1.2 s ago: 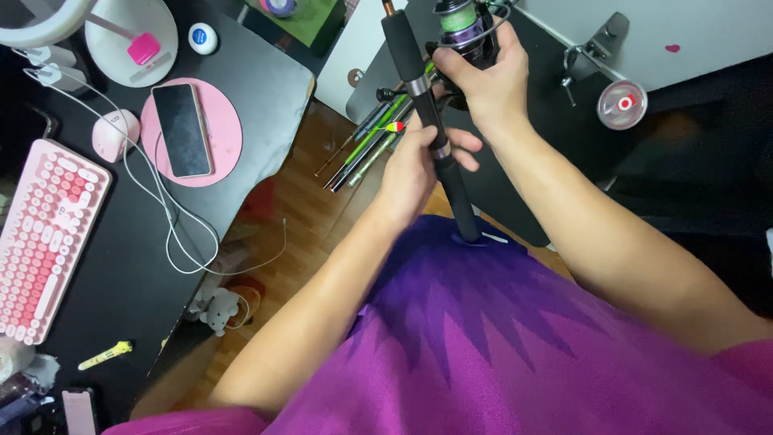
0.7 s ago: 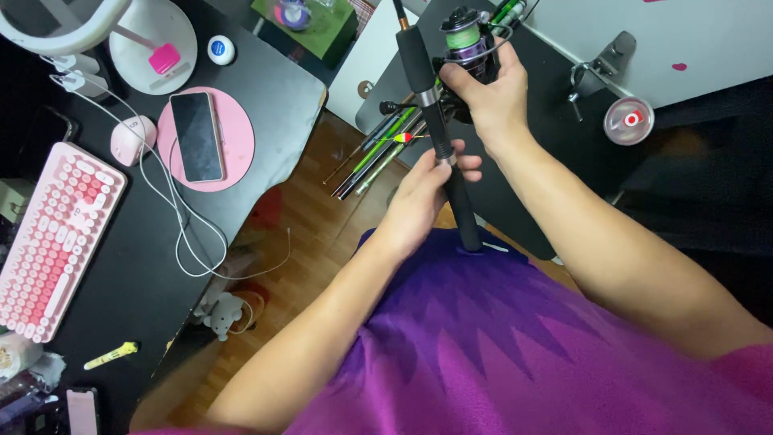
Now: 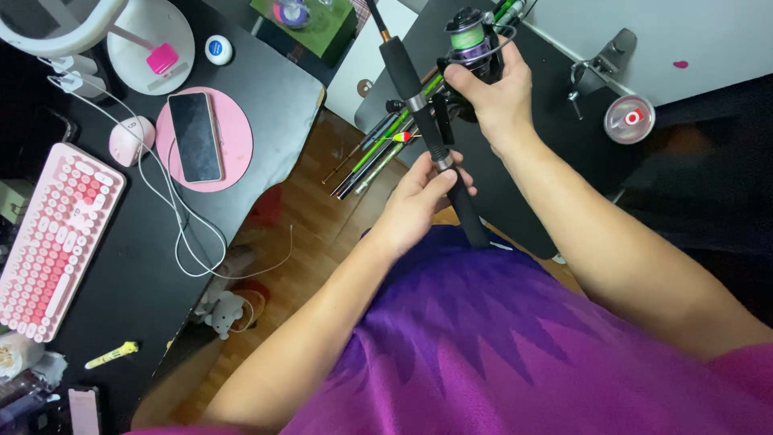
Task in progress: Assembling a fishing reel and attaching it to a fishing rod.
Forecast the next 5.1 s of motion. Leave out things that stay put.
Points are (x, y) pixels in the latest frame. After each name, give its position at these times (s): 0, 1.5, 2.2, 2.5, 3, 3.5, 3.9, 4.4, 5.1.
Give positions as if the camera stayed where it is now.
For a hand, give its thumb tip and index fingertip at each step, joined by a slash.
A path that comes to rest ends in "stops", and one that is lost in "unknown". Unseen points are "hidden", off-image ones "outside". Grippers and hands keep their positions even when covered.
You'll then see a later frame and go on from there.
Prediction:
black-handled fishing rod: (418, 104) (432, 101) (436, 103) (442, 99) (446, 98) (443, 103) stops
left hand: (452, 173)/(462, 158) (463, 172)/(472, 147) (463, 176)/(464, 163) (460, 173)/(472, 157) (463, 171)/(470, 158) (468, 172)/(469, 165) stops

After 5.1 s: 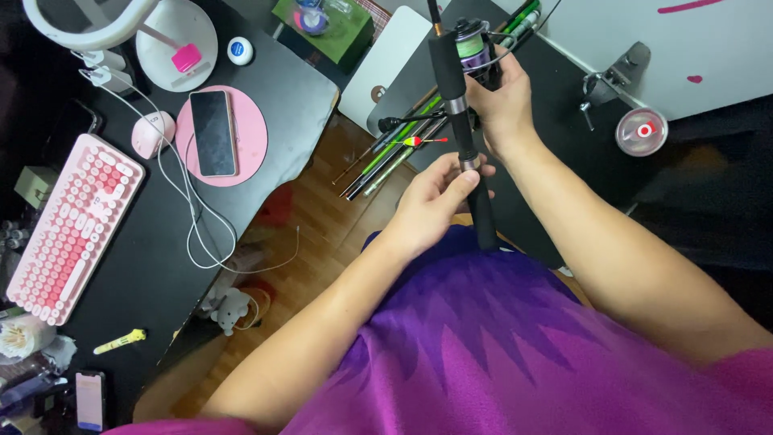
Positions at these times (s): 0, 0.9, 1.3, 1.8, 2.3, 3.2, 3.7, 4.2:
black-handled fishing rod: (457, 106) (478, 111) (479, 113) (480, 111) (485, 113) (430, 136) (438, 127) (459, 143)
spinning reel with green line: (476, 64) (448, 81) (450, 81) (447, 80) (449, 80) (467, 50) (479, 31) (503, 58)
left hand: (473, 175)/(483, 157) (501, 181)/(497, 171) (500, 187)/(497, 184) (506, 184)/(489, 182) (504, 182)/(508, 174) outside/(408, 17) outside/(447, 21) (461, 26)/(474, 27)
right hand: (456, 75)/(469, 47) (454, 82)/(456, 81) (457, 84)/(459, 72) (451, 83)/(457, 77) (451, 84)/(451, 76) (435, 76)/(466, 26) unknown

